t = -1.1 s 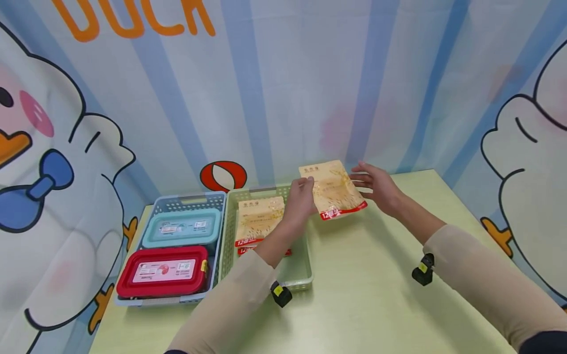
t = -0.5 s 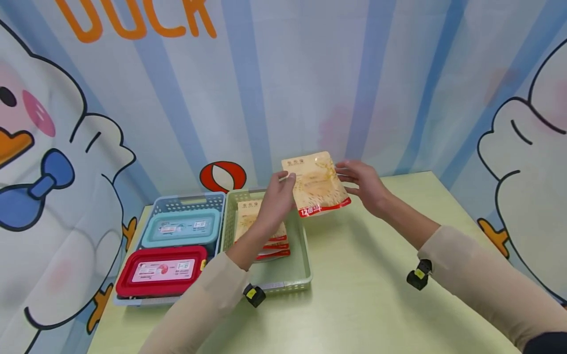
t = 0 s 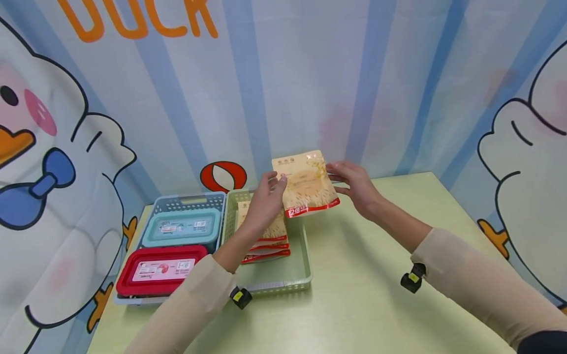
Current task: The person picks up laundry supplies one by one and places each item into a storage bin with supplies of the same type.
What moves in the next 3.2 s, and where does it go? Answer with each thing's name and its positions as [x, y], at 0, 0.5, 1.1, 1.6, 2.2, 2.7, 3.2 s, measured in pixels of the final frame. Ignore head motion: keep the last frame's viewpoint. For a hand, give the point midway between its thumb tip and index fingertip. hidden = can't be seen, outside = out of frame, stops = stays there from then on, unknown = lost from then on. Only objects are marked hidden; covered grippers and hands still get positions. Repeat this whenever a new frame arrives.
yellow sachet with red bottom stripe: [305, 183] [291, 180] [269, 182] [257, 190] [255, 208] [258, 216] [260, 215]
left hand: [281, 174] [267, 169] [249, 170] [238, 175] [244, 191] [251, 200] [253, 204]
right hand: [325, 166] [314, 165] [296, 165] [282, 171] [277, 187] [275, 197] [272, 202]

